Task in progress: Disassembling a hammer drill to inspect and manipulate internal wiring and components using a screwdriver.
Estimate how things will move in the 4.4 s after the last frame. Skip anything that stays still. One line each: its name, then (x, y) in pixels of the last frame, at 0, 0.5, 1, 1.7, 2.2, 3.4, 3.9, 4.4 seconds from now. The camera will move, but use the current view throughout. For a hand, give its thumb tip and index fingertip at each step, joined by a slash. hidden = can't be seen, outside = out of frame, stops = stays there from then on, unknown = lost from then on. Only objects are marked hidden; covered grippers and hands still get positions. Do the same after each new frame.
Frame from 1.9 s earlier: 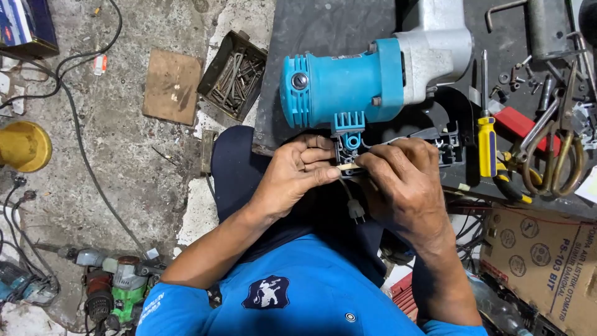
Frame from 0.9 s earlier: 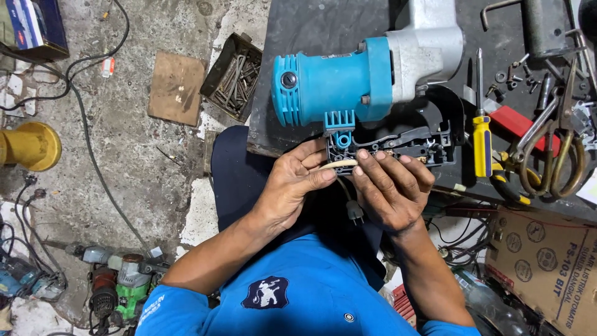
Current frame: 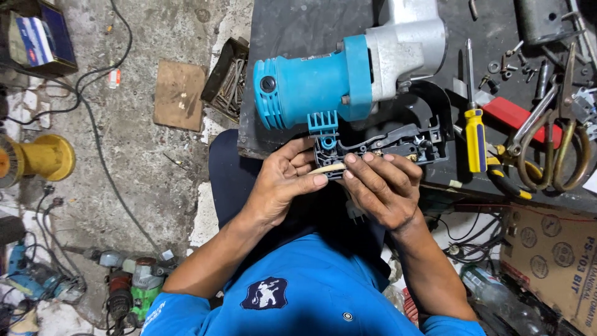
cream power cord with plug: (330, 168) (335, 164) (333, 160) (317, 165) (325, 162) (327, 162) (338, 158) (334, 156)
yellow-handled screwdriver: (474, 123) (474, 123) (474, 123) (474, 123) (474, 123) (474, 123) (474, 123) (499, 121)
left hand: (328, 181)/(321, 140) (324, 162)/(322, 135) (319, 156)/(318, 134) (316, 152)/(315, 132) (339, 183)/(323, 132) (332, 177)/(314, 128) (320, 162)/(316, 128) (318, 162)/(315, 129)
right hand: (349, 170)/(344, 174) (354, 167)/(348, 171) (349, 165)/(346, 171) (346, 165)/(344, 170) (347, 163)/(345, 168) (390, 174)/(385, 177) (405, 179)/(407, 176) (492, 143)/(518, 125)

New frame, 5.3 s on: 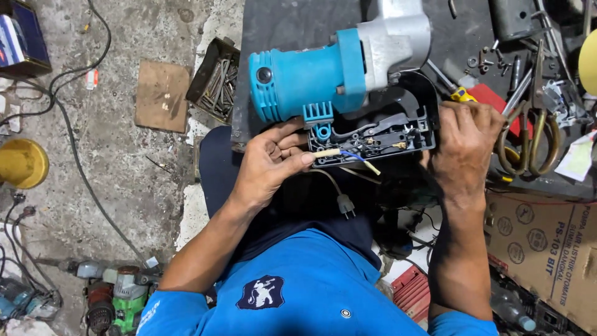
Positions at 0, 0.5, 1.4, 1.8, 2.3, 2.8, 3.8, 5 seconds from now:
left hand: (308, 161)/(306, 127) (313, 166)/(312, 128) (315, 164)/(303, 129) (312, 165)/(305, 162) (314, 164)/(303, 163) (316, 164)/(310, 161) (317, 162)/(311, 167) (318, 161)/(311, 168)
right hand: (411, 135)/(437, 108) (499, 112)/(508, 107) (364, 159)/(357, 155) (362, 150)/(360, 150) (388, 147)/(381, 142) (389, 164)/(380, 162) (364, 162)/(353, 151) (366, 152)/(354, 147)

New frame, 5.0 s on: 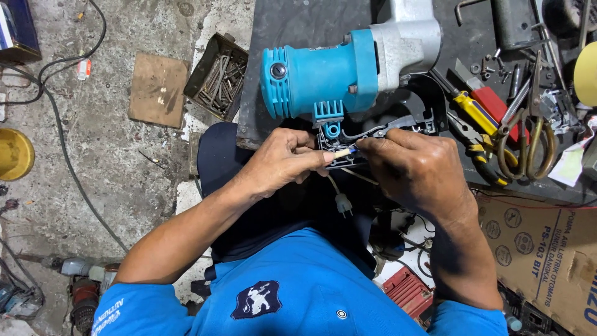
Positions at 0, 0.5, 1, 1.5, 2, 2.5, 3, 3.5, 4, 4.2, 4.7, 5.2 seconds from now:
cream power cord with plug: (341, 153) (341, 152) (338, 153) (335, 155) (334, 155) (333, 154) (336, 154) (335, 160) (309, 150) (297, 141) (335, 158) (344, 150)
left hand: (327, 158)/(318, 164) (326, 157)/(322, 160) (327, 159)/(324, 158) (321, 166)/(320, 172) (319, 160)/(312, 168) (316, 154)/(312, 164) (321, 157)/(313, 159) (323, 165)/(316, 167) (295, 162)/(310, 155) (284, 155)/(300, 151) (282, 161)/(281, 161) (308, 186)/(314, 169)
right hand: (376, 150)/(364, 144) (365, 154)/(360, 147) (365, 155)/(352, 148) (373, 163)/(349, 149) (378, 162)/(350, 149) (376, 165)/(350, 149) (378, 162)/(352, 148) (384, 220)/(378, 208) (378, 201)/(390, 210) (374, 199)/(385, 203) (373, 195)/(381, 196) (374, 170)/(377, 166)

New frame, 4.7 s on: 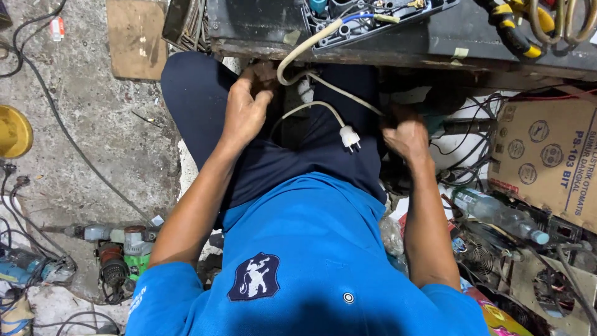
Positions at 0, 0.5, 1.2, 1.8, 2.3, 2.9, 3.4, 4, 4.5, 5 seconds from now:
cream power cord with plug: (336, 91) (346, 82) (344, 88) (393, 134) (393, 155) (384, 180) (351, 190) (226, 205) (249, 227) (248, 220)
left hand: (270, 94)/(270, 95) (312, 132)/(317, 113) (289, 140)/(289, 140) (330, 107)/(350, 99) (354, 113)/(347, 110) (348, 168)/(343, 157) (267, 96)/(274, 89) outside (259, 29)/(246, 16) (246, 57)/(268, 35)
right hand: (386, 132)/(396, 133) (383, 97)/(386, 93) (381, 94)/(379, 86) (366, 190)/(357, 183) (379, 224)/(379, 203) (414, 209)/(417, 213) (416, 297)/(425, 295) (297, 234)/(303, 232) (295, 175)/(302, 154) (281, 64)/(250, 37)

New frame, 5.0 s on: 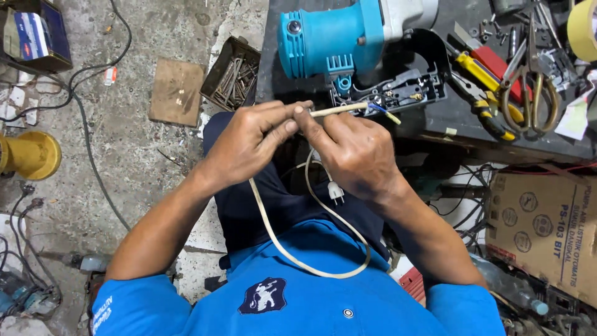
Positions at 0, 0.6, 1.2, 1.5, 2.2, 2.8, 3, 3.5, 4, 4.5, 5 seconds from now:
cream power cord with plug: (276, 243) (310, 218) (360, 141) (360, 133) (376, 135) (381, 136) (384, 136) (384, 138) (380, 137) (385, 141) (389, 147)
left hand: (295, 121)/(311, 108) (325, 127)/(329, 102) (328, 117)/(335, 105) (331, 120)/(337, 102) (332, 125)/(333, 116) (334, 119)/(332, 116) (334, 118)/(332, 115) (331, 118)/(325, 120) (332, 116)/(333, 120) (334, 119)/(333, 127) (335, 120)/(322, 133)
right hand: (317, 128)/(298, 108) (332, 115)/(329, 107) (391, 124)/(386, 115) (394, 120)/(385, 113) (391, 119)/(384, 115) (391, 118)/(385, 115) (392, 122)/(386, 116) (396, 119)/(390, 116) (394, 117)/(387, 115) (424, 132)/(436, 114) (420, 167)/(409, 152)

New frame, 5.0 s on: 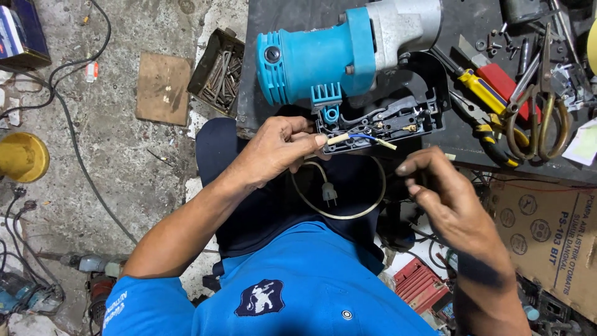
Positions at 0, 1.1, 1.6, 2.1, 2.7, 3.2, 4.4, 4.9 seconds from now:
cream power cord with plug: (381, 170) (335, 212) (331, 136) (333, 138) (329, 140) (331, 142) (336, 136) (335, 135)
left hand: (323, 140)/(309, 151) (317, 138)/(315, 139) (315, 137)/(308, 143) (318, 140)/(309, 144) (320, 141)/(312, 142) (321, 144)/(316, 137) (321, 139)/(320, 135) (319, 140)/(319, 132)
right hand: (413, 188)/(402, 172) (379, 177)/(361, 171) (358, 151)/(341, 129) (351, 150)/(341, 133) (352, 142)/(337, 137) (353, 143)/(334, 132) (370, 164)/(370, 145) (359, 161)/(364, 140)

